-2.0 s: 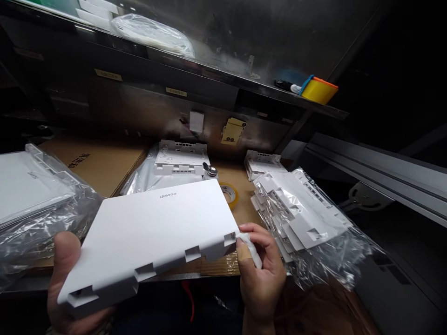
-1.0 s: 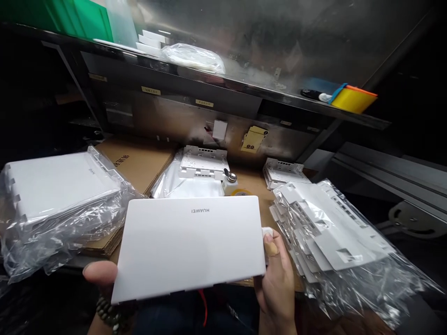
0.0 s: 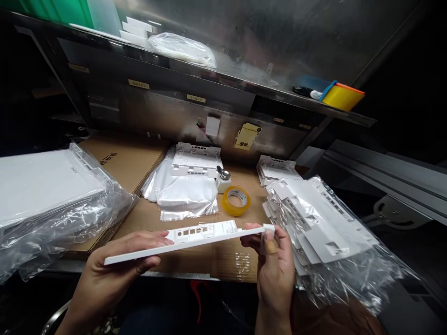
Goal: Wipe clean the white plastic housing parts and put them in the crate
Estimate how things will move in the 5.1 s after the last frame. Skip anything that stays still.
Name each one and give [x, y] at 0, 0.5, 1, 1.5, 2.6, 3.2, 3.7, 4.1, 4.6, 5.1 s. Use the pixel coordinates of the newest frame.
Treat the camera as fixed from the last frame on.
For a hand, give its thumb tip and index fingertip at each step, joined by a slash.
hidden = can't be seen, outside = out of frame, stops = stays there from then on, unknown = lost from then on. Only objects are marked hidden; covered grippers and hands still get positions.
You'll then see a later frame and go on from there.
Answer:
white Huawei plastic housing: [190, 240] [188, 243] [192, 250] [193, 248] [171, 226] [151, 239] [161, 239] [171, 239] [186, 240] [195, 245]
small white cleaning sponge: [269, 232] [263, 234] [262, 234] [262, 239] [207, 251] [232, 241] [247, 215] [242, 209] [206, 207] [218, 201]
left hand: [160, 253]/[162, 249] [161, 243]/[158, 235] [123, 266]/[152, 262] [147, 223]/[171, 206] [116, 203]/[155, 190] [100, 207]/[124, 193] unknown
right hand: [268, 232]/[265, 228] [264, 232]/[262, 228] [265, 231]/[256, 234] [263, 235]/[264, 231] [211, 254]/[207, 248] [240, 241]/[235, 234] [248, 220]/[244, 213] [244, 210]/[241, 202] [214, 214]/[210, 205] [223, 211]/[218, 202]

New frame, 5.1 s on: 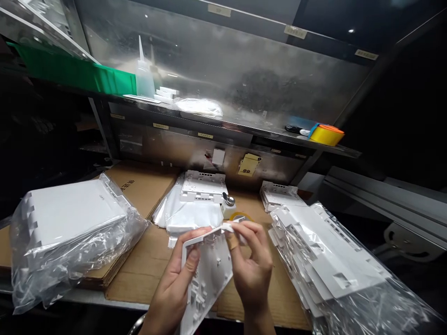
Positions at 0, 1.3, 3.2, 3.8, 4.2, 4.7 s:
white Huawei plastic housing: [207, 270] hidden [186, 296] [173, 294] [152, 324] outside
small white cleaning sponge: [228, 228] [283, 255] [268, 232] [241, 226] stops
right hand: [232, 237]/[228, 229] [281, 257]/[284, 251] [261, 230]/[270, 224] [244, 243]/[245, 239] unknown

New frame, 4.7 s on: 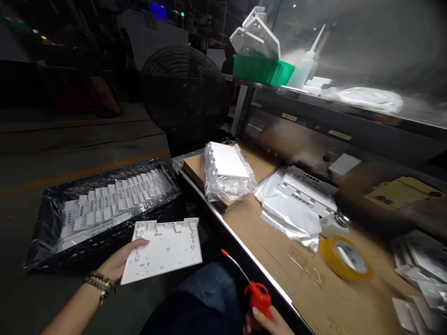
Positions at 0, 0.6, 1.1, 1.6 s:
white Huawei plastic housing: [165, 249] [177, 236] [209, 248] [269, 272]
red air blow gun: [259, 300] [245, 304] [245, 301] hidden
left hand: [154, 243]/[158, 243] [173, 245]/[183, 234] unknown
right hand: [255, 307]/[245, 317] [239, 313]/[247, 315] [238, 316]/[244, 312] [342, 332]/[298, 294]

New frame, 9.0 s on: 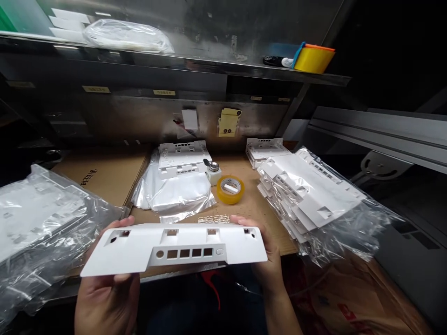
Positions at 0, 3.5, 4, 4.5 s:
white Huawei plastic housing: [178, 247] hidden hidden [164, 235]
small white cleaning sponge: [230, 188] [233, 224] [249, 213] [232, 218]
right hand: [241, 238]/[240, 225] [226, 223]/[228, 222] [251, 215]/[249, 218] [235, 223]/[240, 212]

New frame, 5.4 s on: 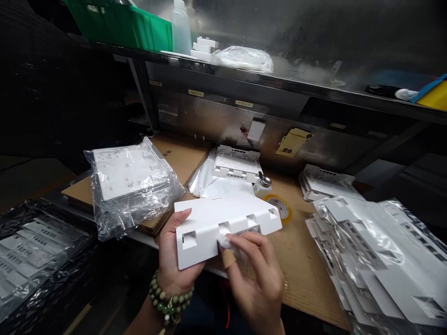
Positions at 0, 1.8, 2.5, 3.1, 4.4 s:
white Huawei plastic housing: [227, 223] [229, 241] [235, 241] [224, 215] [222, 210]
small white cleaning sponge: [225, 242] [307, 245] [313, 256] [285, 201] [269, 182]
left hand: [192, 211]/[202, 202] [156, 221]/[200, 220] [212, 241]/[218, 242] [209, 227]/[211, 219] [215, 228]/[220, 214]
right hand: [233, 249]/[233, 240] [309, 248]/[295, 246] [317, 249]/[301, 251] [287, 200]/[283, 199] [265, 180]/[265, 182]

